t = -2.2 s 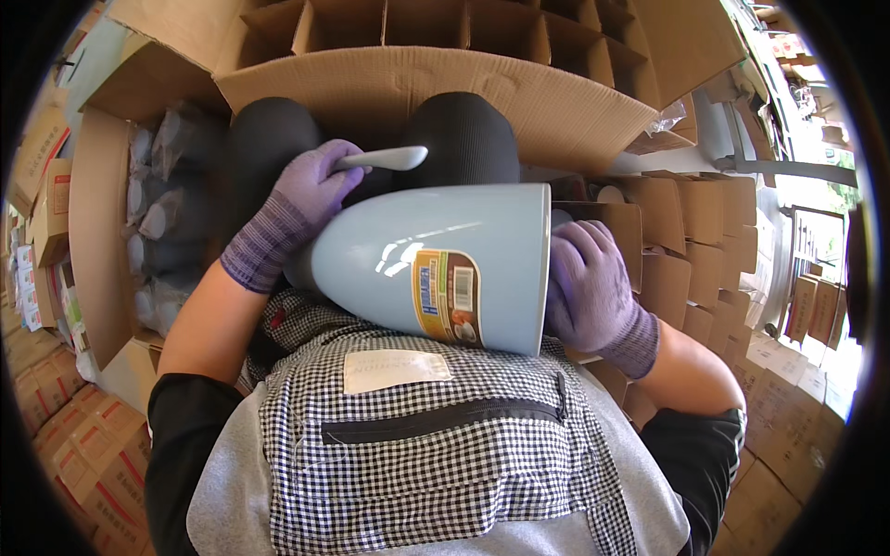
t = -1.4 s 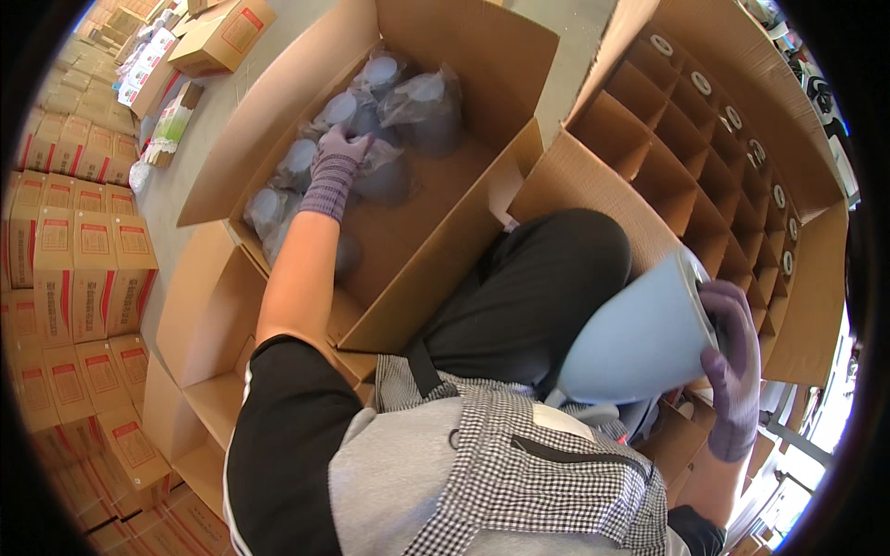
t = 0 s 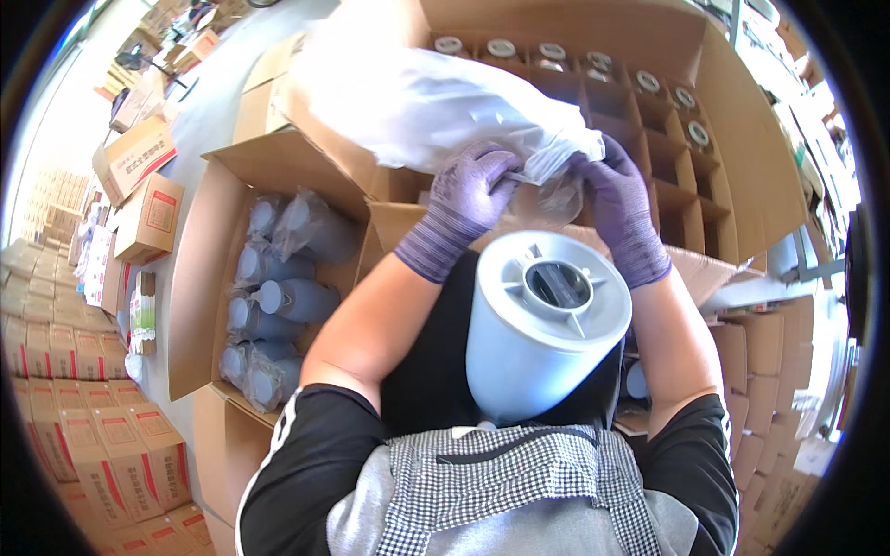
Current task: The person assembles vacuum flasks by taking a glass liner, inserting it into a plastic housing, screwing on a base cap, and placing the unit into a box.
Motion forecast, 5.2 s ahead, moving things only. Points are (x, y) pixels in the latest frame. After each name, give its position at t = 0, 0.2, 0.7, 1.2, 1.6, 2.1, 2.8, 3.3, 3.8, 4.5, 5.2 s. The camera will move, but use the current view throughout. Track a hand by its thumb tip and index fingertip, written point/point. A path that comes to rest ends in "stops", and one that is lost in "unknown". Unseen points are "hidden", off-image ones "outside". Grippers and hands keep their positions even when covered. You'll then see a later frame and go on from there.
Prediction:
light blue vacuum flask: (540, 331) (540, 331) (534, 294) (496, 328) (695, 377) (662, 461) hidden hidden hidden hidden hidden
clear plastic bag: (438, 111) (526, 184) (561, 273) (518, 306) (678, 416) (672, 473) hidden hidden hidden hidden hidden
light blue flask housing: (299, 299) (299, 299) (299, 299) (299, 299) (299, 299) (299, 299) (278, 299) (286, 329) (535, 311) (549, 343) (546, 349)
grey base cap with black plug: hidden hidden hidden hidden hidden hidden hidden hidden (539, 184) (573, 255) (589, 271)
left hand: (513, 179)/(515, 170) (463, 252)/(477, 257) (500, 393)/(512, 381) (412, 465)/(422, 462) (431, 415)/(448, 411) (508, 425)/(524, 425) (257, 296)/(241, 288) (242, 333)/(221, 326) (480, 423)/(489, 394) (537, 384)/(588, 279) (535, 391)/(591, 260)
right hand: (572, 159)/(572, 136) (623, 277)/(610, 252) (555, 388)/(546, 364) (460, 463)/(430, 453) (718, 394)/(752, 330) (696, 479)/(713, 457) (666, 431)/(666, 418) (550, 396)/(544, 366) (580, 202)/(579, 173) (617, 213)/(565, 210) (637, 258)/(591, 227)

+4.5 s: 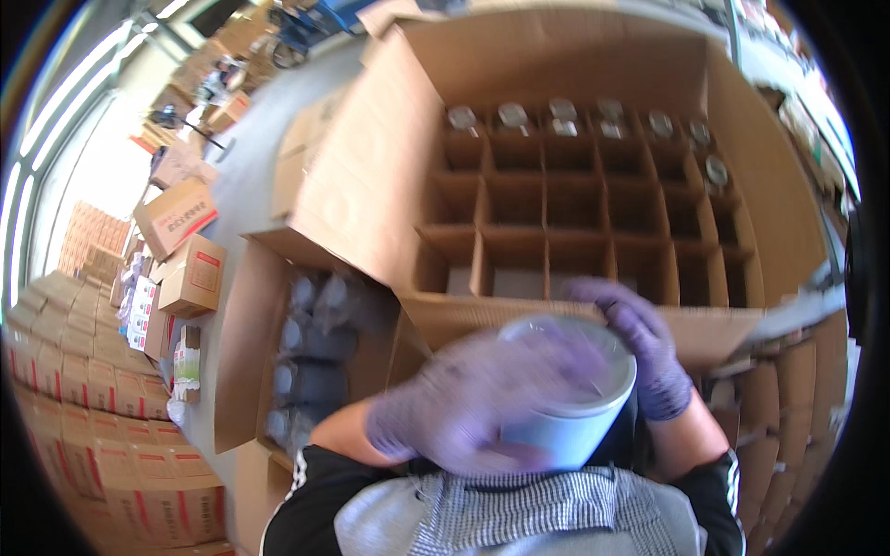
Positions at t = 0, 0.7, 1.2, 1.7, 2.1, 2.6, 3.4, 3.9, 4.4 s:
light blue flask housing: (563, 424) (558, 432) (543, 383) (543, 383) (543, 383) (543, 383) (543, 383) (601, 425) (578, 451)
grey base cap with black plug: (570, 361) (586, 375) (536, 237) (579, 214) (619, 197) (610, 210) (687, 242) stops
silvered glass liner: (462, 120) (462, 120) (462, 120) (462, 120) (464, 117) (466, 113) (634, 269) (696, 380) (683, 441)
left hand: (538, 471)/(589, 378) (541, 473)/(598, 353) (522, 224)/(519, 203) (565, 234)/(561, 202) (519, 93)/(510, 78) (474, 94)/(449, 81) (411, 213)/(467, 194) (570, 504)/(563, 351) (471, 442)/(447, 388)
right hand: (623, 304)/(577, 298) (638, 353)/(599, 320) (590, 246)/(580, 217) (582, 243)/(602, 204) (619, 207)/(640, 187) (605, 226)/(626, 180) (711, 334)/(678, 249) (783, 403)/(752, 348) (667, 476)/(656, 417)

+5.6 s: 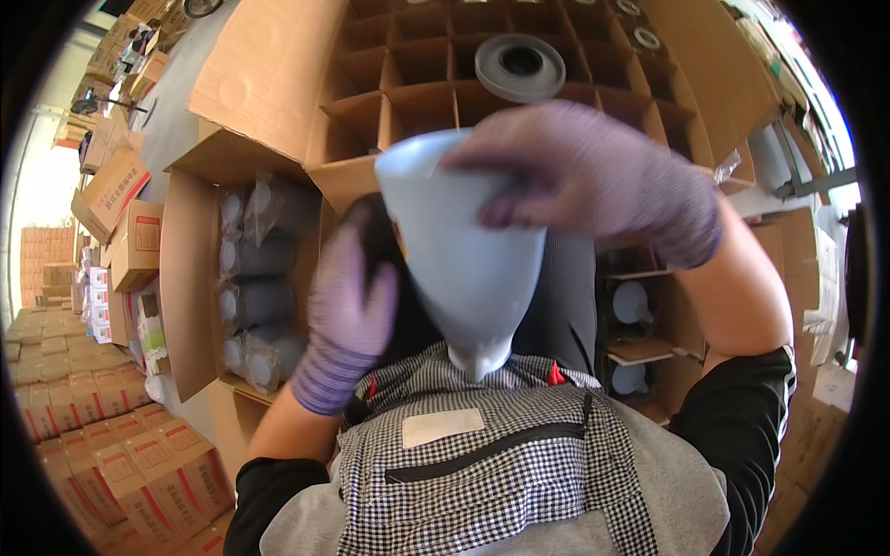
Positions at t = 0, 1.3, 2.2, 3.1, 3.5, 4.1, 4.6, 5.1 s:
light blue flask housing: (466, 250) (414, 259) (419, 240) (453, 242) (430, 232) (483, 242) (452, 255) (451, 249)
grey base cap with black plug: (520, 67) (420, 204) (437, 181) (453, 193) (416, 174) (478, 191) (444, 197) (440, 194)
left hand: (383, 261)/(365, 211) (342, 291)/(405, 204) (338, 201)/(407, 135) (381, 200)/(416, 135) (372, 184)/(410, 134) (486, 258)/(472, 181) (444, 256)/(436, 204) (431, 240)/(432, 203)
right hand: (493, 221)/(448, 163) (478, 165)/(445, 158) (486, 103)/(425, 114) (503, 143)/(440, 140) (505, 197)/(433, 171) (485, 150)/(456, 139) (489, 168)/(452, 169) (503, 177)/(466, 167)

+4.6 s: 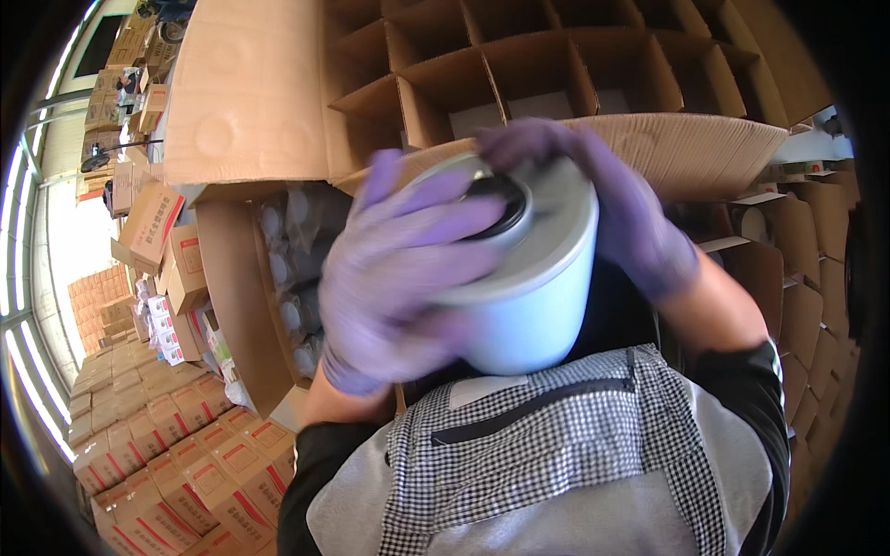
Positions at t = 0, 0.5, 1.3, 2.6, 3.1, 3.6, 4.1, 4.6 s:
light blue flask housing: (526, 317) (522, 309) (572, 288) (559, 286) (597, 317) (632, 345) (606, 363) (598, 346)
grey base cap with black plug: (503, 220) (500, 216) (533, 205) (497, 204) (696, 303) (733, 372) (699, 389) (692, 371)
left hand: (516, 322)/(496, 240) (499, 309)/(492, 242) (565, 314)/(522, 224) (557, 306)/(544, 226) (540, 277)/(536, 227) (559, 264)/(561, 247) (525, 267)/(526, 249) (523, 267)/(528, 251)
right hand: (560, 184)/(507, 183) (577, 190)/(526, 176) (550, 154)/(497, 165) (553, 134)/(527, 184) (713, 346)/(711, 315) (732, 371)/(730, 362) (714, 406)/(717, 388) (704, 398)/(698, 382)

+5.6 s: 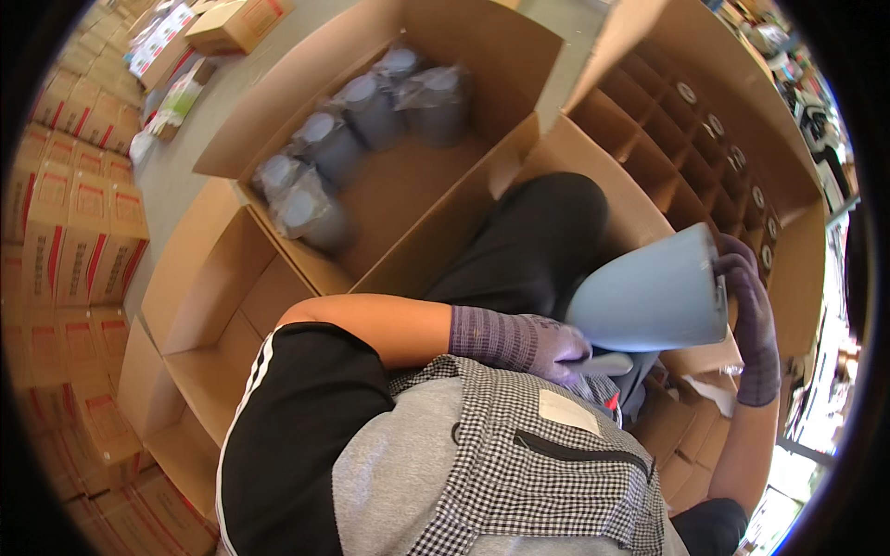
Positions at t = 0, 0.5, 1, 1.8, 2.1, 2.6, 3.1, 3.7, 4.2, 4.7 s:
light blue flask housing: (647, 299) (631, 290) (633, 311) (633, 311) (633, 311) (653, 259) (625, 287) (678, 546) (508, 538) hidden
grey base cap with black plug: (718, 282) (694, 257) (688, 264) (678, 274) (678, 274) hidden hidden hidden hidden hidden
clear plastic bag: (309, 211) (309, 221) (451, 66) (707, 178) (691, 214) (679, 226) (648, 254) (650, 547) (505, 542) hidden
left hand: (572, 362)/(586, 346) (302, 215)/(289, 217) unknown
right hand: (722, 286)/(716, 279) (687, 267)/(688, 235) (456, 163)/(450, 110) (733, 243)/(730, 227) (702, 318)/(693, 298) (645, 323)/(650, 312) (554, 359)/(552, 345) outside outside (595, 534)/(600, 531)

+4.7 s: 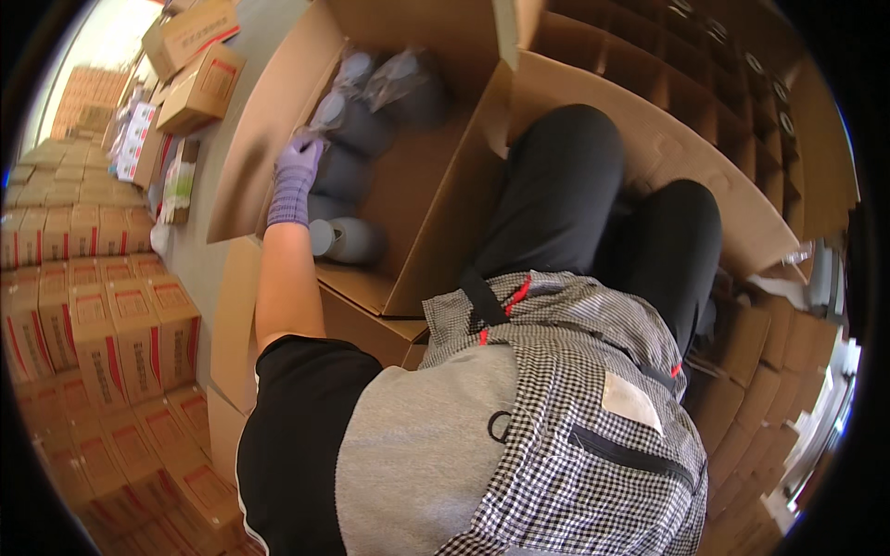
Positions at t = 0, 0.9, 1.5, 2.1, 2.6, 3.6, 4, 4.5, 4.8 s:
light blue flask housing: (345, 240) (475, 114) (657, 192) (681, 199) (675, 216) (665, 151) stops
grey base cap with black plug: hidden (575, 17) (706, 119) (735, 111) (721, 128) (687, 43) (719, 50) (705, 95) (724, 89)
left hand: (334, 137)/(324, 136) (373, 202)/(374, 172) (653, 142)/(649, 74) (732, 108)/(717, 91) (704, 169)/(717, 107) (689, 52)/(681, 36) (719, 58)/(709, 43) outside outside
right hand: (701, 473)/(706, 470) (623, 74)/(616, 26) (717, 168)/(721, 148) (775, 153)/(739, 116) (753, 149)/(726, 119) (690, 83)/(696, 70) (725, 67)/(734, 62) (699, 86)/(718, 97) (714, 79)/(734, 77)

